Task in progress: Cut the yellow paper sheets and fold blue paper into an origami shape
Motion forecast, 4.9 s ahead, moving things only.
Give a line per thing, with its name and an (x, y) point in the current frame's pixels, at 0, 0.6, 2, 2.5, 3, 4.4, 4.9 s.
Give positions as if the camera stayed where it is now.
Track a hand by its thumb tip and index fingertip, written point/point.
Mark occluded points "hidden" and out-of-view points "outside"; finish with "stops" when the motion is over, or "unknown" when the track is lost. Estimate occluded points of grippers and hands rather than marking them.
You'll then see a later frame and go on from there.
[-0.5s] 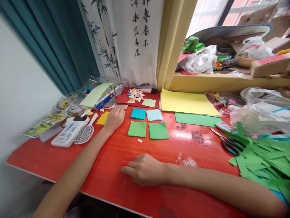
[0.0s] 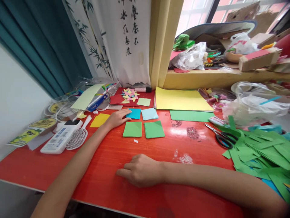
bright blue paper square: (134, 113) (134, 114) (134, 112) (134, 112) (134, 112) (181, 139) (179, 139)
left hand: (131, 120)/(132, 111) (129, 116)/(131, 112) (131, 118)/(130, 113) (129, 115)/(129, 111) (130, 118)/(130, 113) (185, 149)/(172, 144) (152, 118)/(151, 113)

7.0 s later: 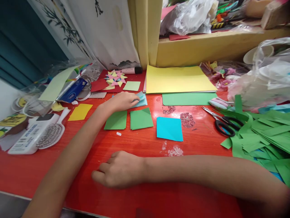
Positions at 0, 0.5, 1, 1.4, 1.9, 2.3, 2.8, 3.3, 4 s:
light blue paper square: hidden hidden hidden hidden hidden (149, 86) (175, 123) (186, 121) (188, 135)
light blue paper square: hidden hidden hidden hidden hidden hidden hidden (172, 129) (169, 140)
left hand: (139, 101)/(140, 102) (145, 106)/(149, 99) (144, 105)/(145, 97) (141, 102)/(142, 95) (140, 103)/(141, 97) (143, 84)/(147, 73) (173, 118)/(167, 116) (179, 117)/(164, 117) (179, 128)/(161, 125)
right hand: (103, 175)/(101, 175) (103, 174)/(101, 175) (104, 174)/(101, 175) (104, 174)/(101, 175) (104, 173)/(101, 175) (105, 173)/(102, 175) (102, 174)/(97, 175) (101, 171)/(96, 173) (103, 173)/(94, 175)

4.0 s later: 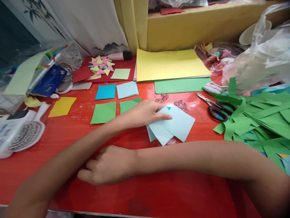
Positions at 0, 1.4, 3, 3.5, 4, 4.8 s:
light blue paper square: (181, 124) (190, 130) (190, 130) (191, 130) (194, 113) (169, 120)
light blue paper square: (151, 134) (150, 126) (150, 126) (150, 126) (150, 126) hidden
left hand: (172, 117)/(152, 115) (146, 89)/(146, 87) (180, 122)/(172, 123) (188, 136)/(190, 117) (201, 106)/(205, 95) (162, 125)/(165, 110)
right hand: (91, 170)/(83, 173) (94, 171)/(89, 174) unknown

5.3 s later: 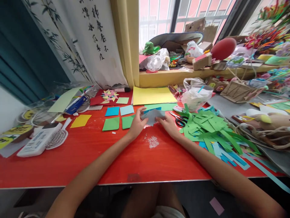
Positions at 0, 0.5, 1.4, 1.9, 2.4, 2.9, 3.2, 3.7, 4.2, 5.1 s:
bright blue paper square: (150, 111) (156, 114) (154, 114) hidden hidden hidden hidden (142, 114) (141, 116) (144, 127)
light blue paper square: (153, 117) (152, 124) (154, 120) (153, 120) (152, 120) (152, 119) (153, 118) (154, 117) (155, 117) (154, 119)
left hand: (148, 118)/(147, 109) (149, 123)/(147, 112) (151, 125)/(149, 114) (148, 124)/(150, 118) (147, 118)/(148, 119) (146, 118)/(141, 122) (145, 116)/(142, 122) (144, 115)/(142, 118) (142, 115)/(141, 118) (146, 117)/(146, 117)
right hand: (157, 117)/(155, 115) (156, 120)/(157, 113) (155, 122)/(159, 111) (156, 121)/(157, 114) (155, 119)/(154, 115) (156, 118)/(153, 116) (157, 117)/(155, 116) stops

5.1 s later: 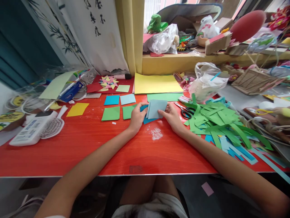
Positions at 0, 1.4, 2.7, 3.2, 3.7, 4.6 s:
light blue paper square: (158, 109) (156, 113) (145, 118) (147, 116) (147, 118) (147, 120)
left hand: (149, 106)/(149, 106) (156, 121)/(156, 115) (146, 119)/(143, 116) (147, 121)/(144, 114) (147, 120)/(144, 116) (147, 121)/(147, 118)
right hand: (159, 110)/(160, 105) (161, 106)/(159, 103) (148, 121)/(147, 120) (150, 118)/(152, 121) (151, 119)/(151, 122) (149, 121)/(150, 124)

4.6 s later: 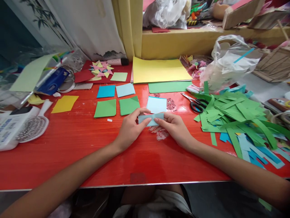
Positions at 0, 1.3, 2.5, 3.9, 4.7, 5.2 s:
light blue paper square: (151, 119) (156, 132) (128, 135) stops
light blue paper square: (157, 105) (157, 105) (155, 106) (153, 112) (157, 114) (155, 115)
left hand: (150, 119)/(150, 115) (148, 119)/(147, 123) (135, 110)/(137, 111) (144, 112)/(141, 115) (152, 120)/(148, 108) (154, 120)/(148, 117)
right hand: (153, 119)/(154, 122) (152, 119)/(155, 125) (160, 114)/(159, 105) (165, 112)/(157, 106) (159, 120)/(162, 98) (158, 118)/(163, 98)

